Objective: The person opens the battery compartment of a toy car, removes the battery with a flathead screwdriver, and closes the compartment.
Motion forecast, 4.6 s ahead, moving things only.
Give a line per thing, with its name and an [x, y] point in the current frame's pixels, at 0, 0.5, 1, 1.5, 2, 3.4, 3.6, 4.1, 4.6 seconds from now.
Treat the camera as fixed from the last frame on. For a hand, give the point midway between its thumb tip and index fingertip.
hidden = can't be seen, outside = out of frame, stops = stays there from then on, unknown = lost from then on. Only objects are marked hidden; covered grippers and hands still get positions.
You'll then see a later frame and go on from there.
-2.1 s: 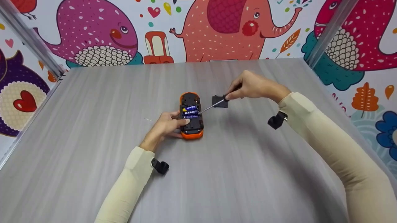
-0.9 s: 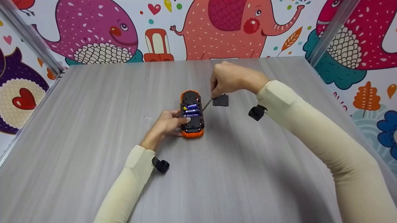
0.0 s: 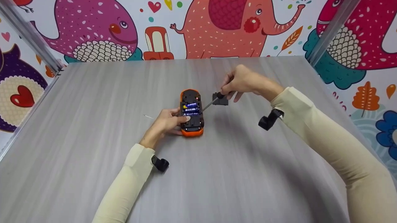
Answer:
black and yellow screwdriver: [219, 97] [218, 97] [225, 99] [228, 102] [217, 97] [227, 102] [229, 104] [230, 107] [230, 108]
right hand: [221, 95] [220, 98] [227, 100] [232, 103] [217, 98] [232, 103] [233, 105] [234, 109] [234, 110]

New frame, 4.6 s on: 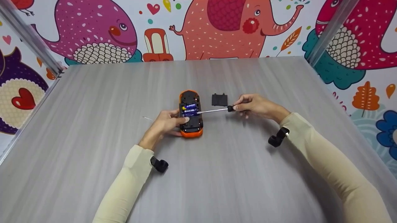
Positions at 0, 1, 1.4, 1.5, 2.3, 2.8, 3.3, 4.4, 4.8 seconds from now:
black and yellow screwdriver: [230, 109] [239, 100] [242, 96] [245, 93] [258, 88] [257, 92] stops
right hand: [233, 111] [241, 101] [246, 99] [248, 96] [260, 92] [258, 97] [255, 93] [197, 116] [195, 117]

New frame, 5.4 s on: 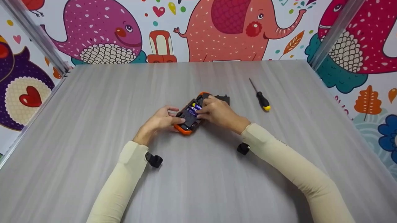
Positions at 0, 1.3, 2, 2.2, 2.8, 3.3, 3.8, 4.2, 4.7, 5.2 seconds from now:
blue battery: [193, 113] [193, 111] [194, 109] [194, 108] [195, 106] [202, 98] [222, 97] [235, 104] [243, 111] [245, 115]
right hand: [196, 117] [190, 115] [190, 111] [191, 111] [196, 108] [205, 101] [225, 101] [238, 108] [247, 114] [249, 120]

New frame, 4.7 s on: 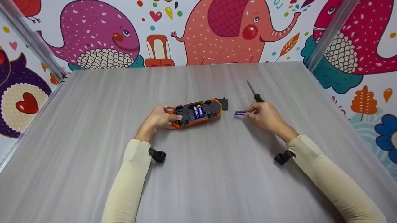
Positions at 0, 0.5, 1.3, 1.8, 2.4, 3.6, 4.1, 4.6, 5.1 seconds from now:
right hand: [245, 116] [248, 122] [246, 119] [233, 110] [208, 114] [191, 117] stops

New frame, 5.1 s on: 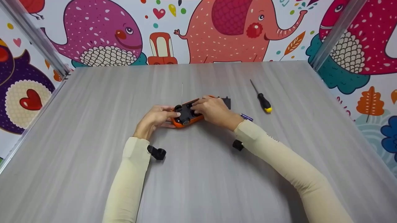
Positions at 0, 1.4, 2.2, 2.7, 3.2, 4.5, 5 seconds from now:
blue battery: hidden [205, 105] [231, 104] [248, 108] [252, 111] [250, 117] [250, 117]
right hand: [193, 113] [205, 107] [234, 108] [251, 112] [255, 113] [246, 107] [221, 107]

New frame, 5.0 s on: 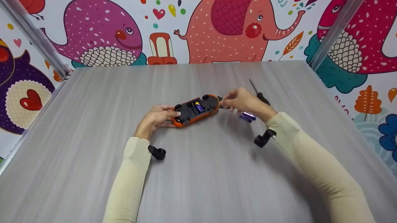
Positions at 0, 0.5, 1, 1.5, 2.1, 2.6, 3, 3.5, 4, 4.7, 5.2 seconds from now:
blue battery with yellow tip: [199, 107] [199, 107] [199, 107] [199, 107] [200, 108] [199, 106] [200, 104] [201, 102] [201, 100] [230, 94] [244, 97]
right hand: [221, 106] [208, 109] [201, 113] [198, 113] [197, 113] [196, 111] [196, 107] [196, 105] [203, 103] [230, 97] [245, 101]

